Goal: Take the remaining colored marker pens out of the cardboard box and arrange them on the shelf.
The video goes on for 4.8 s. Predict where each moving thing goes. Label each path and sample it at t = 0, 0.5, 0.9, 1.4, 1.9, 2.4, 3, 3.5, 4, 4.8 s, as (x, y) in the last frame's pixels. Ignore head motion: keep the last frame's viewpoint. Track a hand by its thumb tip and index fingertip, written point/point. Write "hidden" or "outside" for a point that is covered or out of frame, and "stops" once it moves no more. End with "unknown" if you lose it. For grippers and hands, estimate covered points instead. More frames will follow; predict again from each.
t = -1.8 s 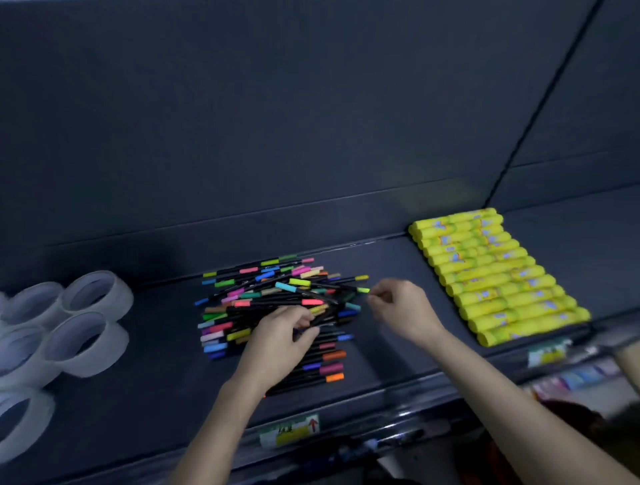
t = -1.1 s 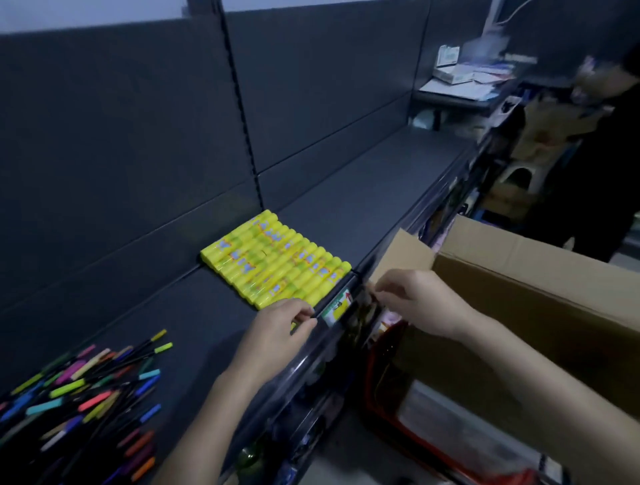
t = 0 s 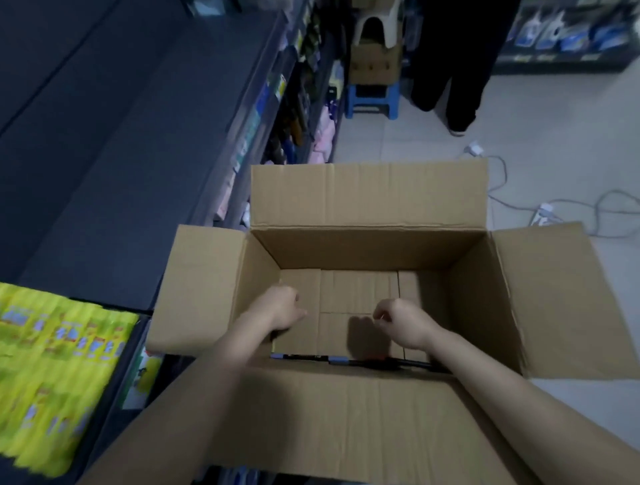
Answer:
black marker with olive-yellow caps: (273, 310) (281, 289) (334, 332) (344, 348) (328, 321) (318, 292) (228, 243) outside outside outside
black marker with blue caps: (310, 358) (310, 358) (310, 358) (315, 360) (314, 330) (307, 300) (219, 262) hidden hidden hidden
bunch of red-capped and brown-capped markers: (398, 364) (398, 364) (398, 364) (398, 364) (386, 367) (372, 327) (329, 266) (106, 362) outside outside
left hand: (307, 310)/(296, 297) (304, 306)/(283, 292) (322, 342)/(323, 339) (327, 358)/(319, 350) (314, 319)/(314, 332) (301, 295)/(303, 303) (208, 262)/(217, 275) outside outside outside
right hand: (374, 319)/(373, 318) (396, 332)/(397, 334) (395, 328)/(396, 331) (395, 332)/(396, 337) (384, 364)/(383, 363) (376, 329)/(369, 336) (298, 262)/(306, 276) (56, 347)/(70, 365) outside outside

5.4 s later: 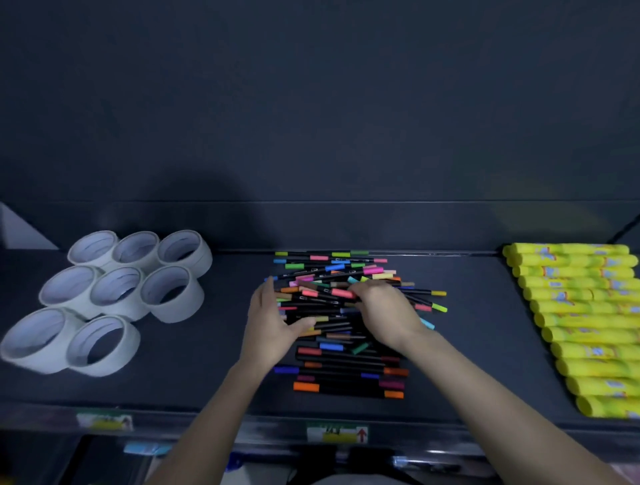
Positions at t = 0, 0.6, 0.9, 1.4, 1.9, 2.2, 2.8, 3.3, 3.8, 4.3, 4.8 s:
black marker with lime green caps: (405, 295) (403, 286) (389, 272) (414, 252) (414, 252) (414, 252) (414, 252) (414, 252) (408, 256) (401, 254) (353, 255)
black marker with mustard caps: (410, 292) (410, 292) (410, 292) (410, 292) (410, 281) (410, 274) (410, 262) hidden hidden hidden hidden
left hand: (316, 316)/(273, 274) (291, 294)/(272, 279) (317, 306)/(289, 280) (303, 293)/(281, 272) (312, 267)/(289, 247) (311, 271)/(294, 248) (291, 264)/(289, 254) (305, 265)/(305, 258) (310, 254)/(293, 241) (299, 250)/(290, 239) (302, 247)/(299, 239)
right hand: (366, 302)/(351, 293) (378, 302)/(417, 279) (373, 304)/(407, 284) (388, 294)/(409, 284) (403, 272)/(425, 265) (400, 276)/(406, 267) (453, 254)/(456, 254) (384, 268)/(386, 271) (426, 261)/(430, 252) (444, 261)/(434, 257) (395, 255)/(387, 253)

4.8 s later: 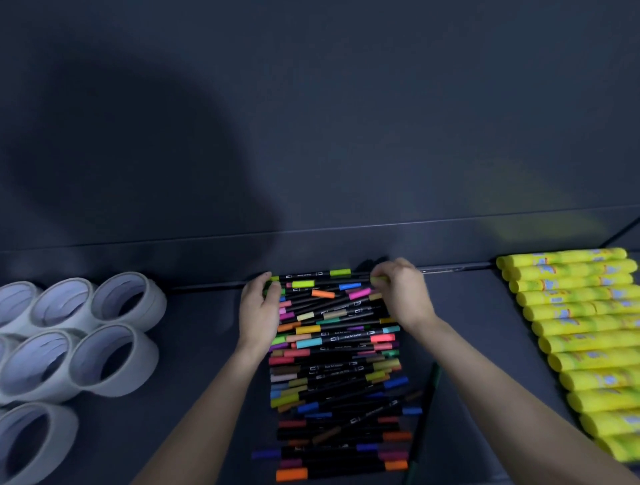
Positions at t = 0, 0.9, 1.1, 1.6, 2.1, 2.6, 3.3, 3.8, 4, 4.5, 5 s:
pile of colored marker pens: (335, 365) (337, 367) (336, 367) (336, 367) (336, 369) (338, 371) (333, 380) (335, 379) (334, 379) (336, 376) (335, 383)
black marker with dark green caps: (423, 422) (423, 422) (423, 422) (423, 422) (423, 422) (423, 422) (411, 437) (411, 413) (361, 412) hidden hidden
left hand: (274, 282)/(271, 270) (290, 287)/(289, 273) (284, 286)/(282, 272) (294, 316)/(291, 295) (289, 316)/(285, 295) (291, 377)/(278, 340) (285, 395)/(282, 364) (280, 396)/(283, 366) (279, 395)/(285, 365) (288, 388)/(284, 351) (287, 393)/(294, 366)
right hand: (383, 281)/(374, 279) (363, 290)/(367, 278) (375, 285)/(378, 271) (373, 315)/(365, 299) (375, 317)/(366, 296) (415, 384)/(412, 350) (463, 406)/(433, 394) (465, 410)/(455, 398) (421, 422)/(415, 407) (389, 385)/(388, 356) outside/(373, 373)

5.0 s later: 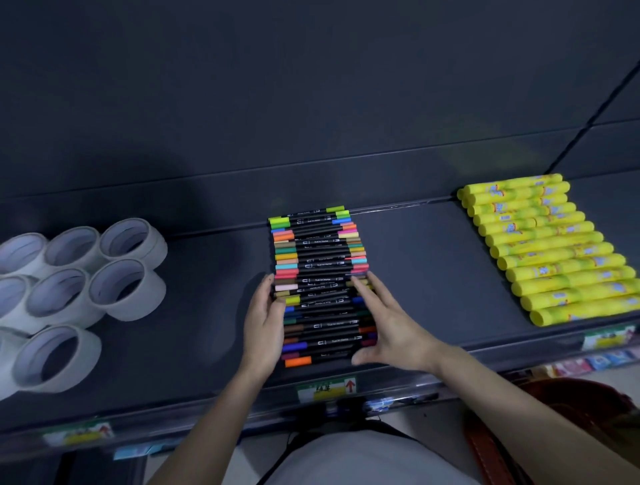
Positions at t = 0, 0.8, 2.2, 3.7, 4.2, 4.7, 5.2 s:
left hand: (281, 295)/(285, 270) (270, 285)/(261, 268) (276, 220)/(273, 219) (273, 284)/(262, 269) (313, 277)/(290, 244) (474, 289)/(459, 251) (539, 261)/(511, 242)
right hand: (350, 360)/(352, 273) (365, 279)/(381, 252) (338, 221)/(345, 203) (359, 266)/(364, 249) (384, 277)/(384, 257) (553, 261)/(549, 246) outside/(625, 240)

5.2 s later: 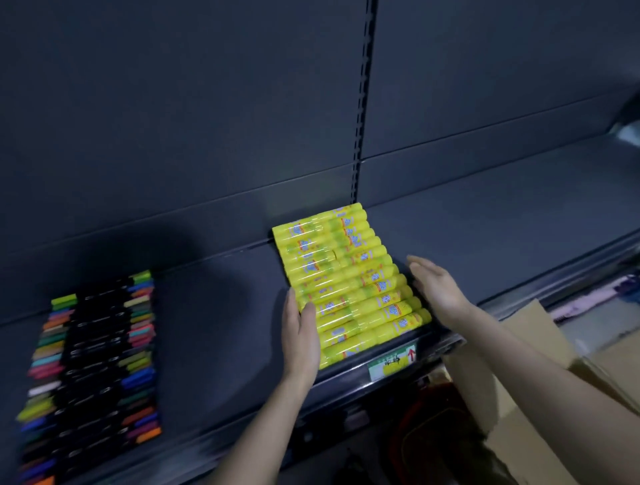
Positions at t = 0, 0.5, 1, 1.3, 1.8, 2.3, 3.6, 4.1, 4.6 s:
left hand: (308, 302)/(293, 284) (310, 303)/(294, 286) (313, 285)/(297, 272) (293, 280)/(274, 270) (300, 255)/(288, 248) (293, 230)/(290, 226) (170, 312)/(172, 293) (6, 442)/outside (26, 451)/(14, 406)
right hand: (410, 268)/(404, 260) (405, 267)/(396, 259) (393, 253)/(388, 245) (390, 240)/(389, 233) (378, 228)/(380, 233) (358, 208)/(359, 204) (252, 294)/(246, 294) (128, 406)/(118, 398) (122, 416)/(133, 376)

